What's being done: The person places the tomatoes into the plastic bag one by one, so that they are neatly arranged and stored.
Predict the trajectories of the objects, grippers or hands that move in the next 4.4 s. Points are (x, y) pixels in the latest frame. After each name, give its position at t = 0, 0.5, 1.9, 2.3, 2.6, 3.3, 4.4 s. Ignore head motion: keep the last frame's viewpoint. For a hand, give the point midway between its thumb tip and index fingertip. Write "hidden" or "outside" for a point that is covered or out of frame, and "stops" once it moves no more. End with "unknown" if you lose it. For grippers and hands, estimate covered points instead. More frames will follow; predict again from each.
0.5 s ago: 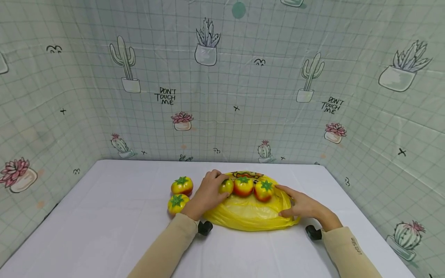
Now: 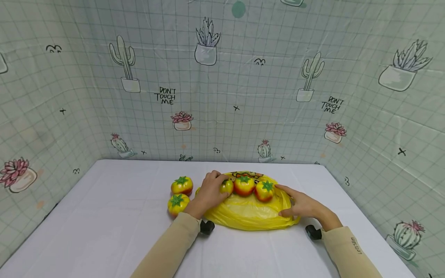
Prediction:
left hand: (230, 184) (231, 184) (231, 190) (227, 195) (218, 198) (199, 201) (190, 203)

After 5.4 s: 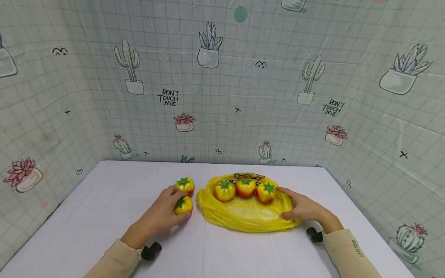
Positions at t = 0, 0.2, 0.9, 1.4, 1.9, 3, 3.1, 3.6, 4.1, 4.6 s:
yellow-red tomato with green stem: (183, 205) (183, 205) (191, 200) (214, 202) (231, 202) (255, 203) (257, 205) stops
left hand: (191, 203) (192, 202) (200, 199) (221, 200) (239, 201) (262, 202) (263, 203) (266, 206) (266, 205) (261, 205)

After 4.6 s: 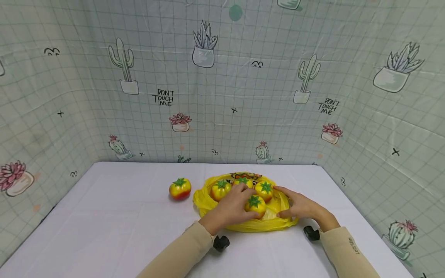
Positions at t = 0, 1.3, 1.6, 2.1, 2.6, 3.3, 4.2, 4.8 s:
left hand: (259, 203) (222, 194) (215, 189) (202, 183) (192, 181) stops

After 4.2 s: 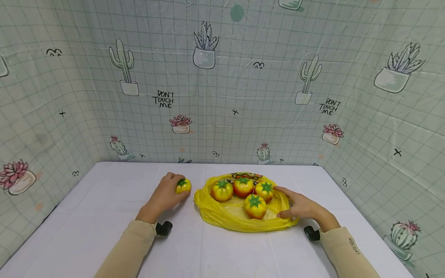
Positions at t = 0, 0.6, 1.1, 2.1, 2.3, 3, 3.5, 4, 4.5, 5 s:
yellow-red tomato with green stem: (182, 186) (183, 186) (187, 185) (209, 190) (214, 191) (227, 199) (234, 201) (236, 203) stops
left hand: (190, 184) (191, 184) (195, 183) (215, 189) (219, 191) (232, 197) (239, 199) (241, 200) stops

